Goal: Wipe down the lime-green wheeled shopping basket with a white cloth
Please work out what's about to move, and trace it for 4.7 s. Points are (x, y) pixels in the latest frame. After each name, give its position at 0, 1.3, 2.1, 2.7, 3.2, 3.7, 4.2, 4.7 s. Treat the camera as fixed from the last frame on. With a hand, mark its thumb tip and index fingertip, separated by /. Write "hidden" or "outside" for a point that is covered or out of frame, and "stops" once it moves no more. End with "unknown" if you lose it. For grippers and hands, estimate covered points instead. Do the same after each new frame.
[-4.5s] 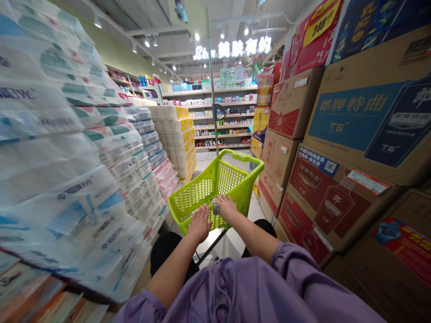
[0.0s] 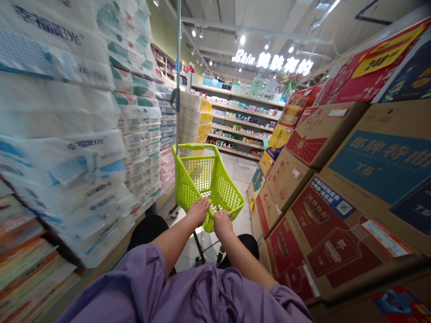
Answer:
white cloth: (218, 211) (219, 197) hidden hidden (212, 196) (214, 199) (215, 202) hidden
left hand: (204, 214)/(210, 205) (196, 198)/(202, 189) (196, 204)/(203, 191) (192, 201)/(198, 189) (193, 202)/(196, 188) (191, 201)/(195, 189) (191, 201)/(195, 190) (194, 196)/(200, 186)
right hand: (216, 218)/(214, 218) (221, 201)/(216, 194) (212, 202)/(206, 194) (211, 204)/(206, 194) (209, 201)/(205, 196) (214, 204)/(209, 196) (215, 206)/(211, 198) (199, 189)/(196, 186)

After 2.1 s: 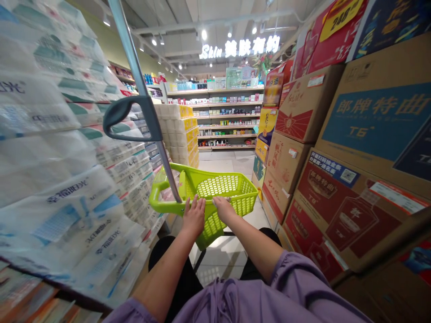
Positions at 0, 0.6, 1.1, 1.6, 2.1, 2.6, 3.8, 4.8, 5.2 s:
white cloth: hidden hidden (216, 201) (219, 203) (221, 206) hidden hidden (184, 206) (190, 207)
left hand: (203, 214)/(206, 199) (197, 213)/(200, 198) (199, 214)/(198, 198) (196, 214)/(197, 200) (197, 213)/(197, 200) (198, 207)/(200, 196) (198, 211)/(204, 200) (198, 214)/(207, 204) (202, 214)/(210, 206)
right hand: (218, 207)/(210, 201) (218, 209)/(210, 200) (215, 207)/(209, 202) (220, 208)/(213, 202) (222, 210)/(216, 204) (200, 198)/(198, 196) (216, 214)/(225, 202) stops

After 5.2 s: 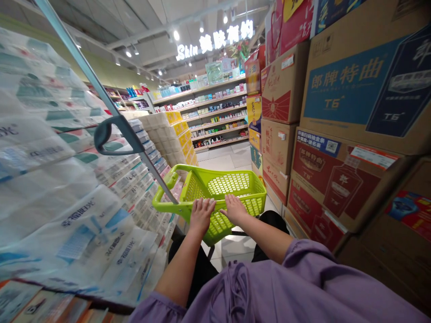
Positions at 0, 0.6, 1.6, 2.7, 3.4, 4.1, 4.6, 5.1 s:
white cloth: (193, 207) (201, 207) (209, 208) (223, 208) (211, 208) (196, 211) (202, 196) (197, 204)
left hand: (205, 211)/(212, 201) (197, 210)/(201, 200) (201, 210)/(203, 199) (215, 213)/(221, 201) (204, 209)/(208, 200) (192, 220)/(192, 200) (193, 220)/(192, 201) (194, 216)/(195, 203)
right hand: (220, 209)/(226, 196) (220, 209)/(226, 196) (221, 210)/(226, 196) (224, 212)/(226, 197) (231, 213)/(226, 198) (200, 212)/(194, 203) (207, 204)/(202, 194) (203, 209)/(194, 200)

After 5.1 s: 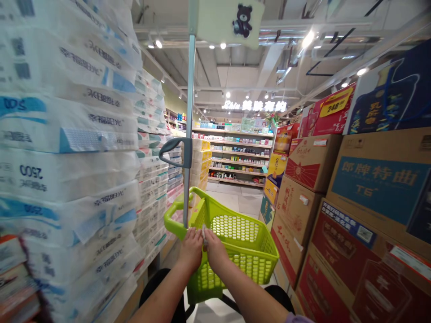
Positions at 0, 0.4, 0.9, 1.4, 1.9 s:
white cloth: (204, 235) (216, 242) stops
right hand: (208, 243)/(203, 229) (222, 249)/(214, 235) (225, 250)/(217, 236) (224, 247)/(216, 236) (223, 248)/(215, 234)

